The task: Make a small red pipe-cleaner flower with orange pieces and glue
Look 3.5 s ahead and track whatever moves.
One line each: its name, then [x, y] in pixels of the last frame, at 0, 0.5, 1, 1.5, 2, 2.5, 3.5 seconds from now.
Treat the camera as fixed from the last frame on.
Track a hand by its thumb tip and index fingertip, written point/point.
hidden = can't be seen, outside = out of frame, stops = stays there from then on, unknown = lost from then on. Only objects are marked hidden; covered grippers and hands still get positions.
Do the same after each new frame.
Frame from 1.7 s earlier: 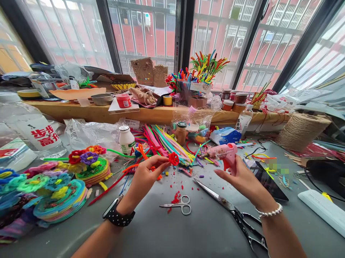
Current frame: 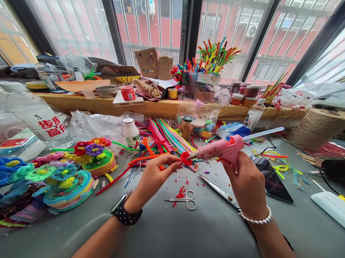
right hand: [226, 160]/[229, 156] [226, 160]/[230, 156] [222, 160]/[232, 156] [223, 160]/[230, 158] [237, 152]/[227, 164] [230, 156]/[225, 165] [220, 164]/[228, 170]

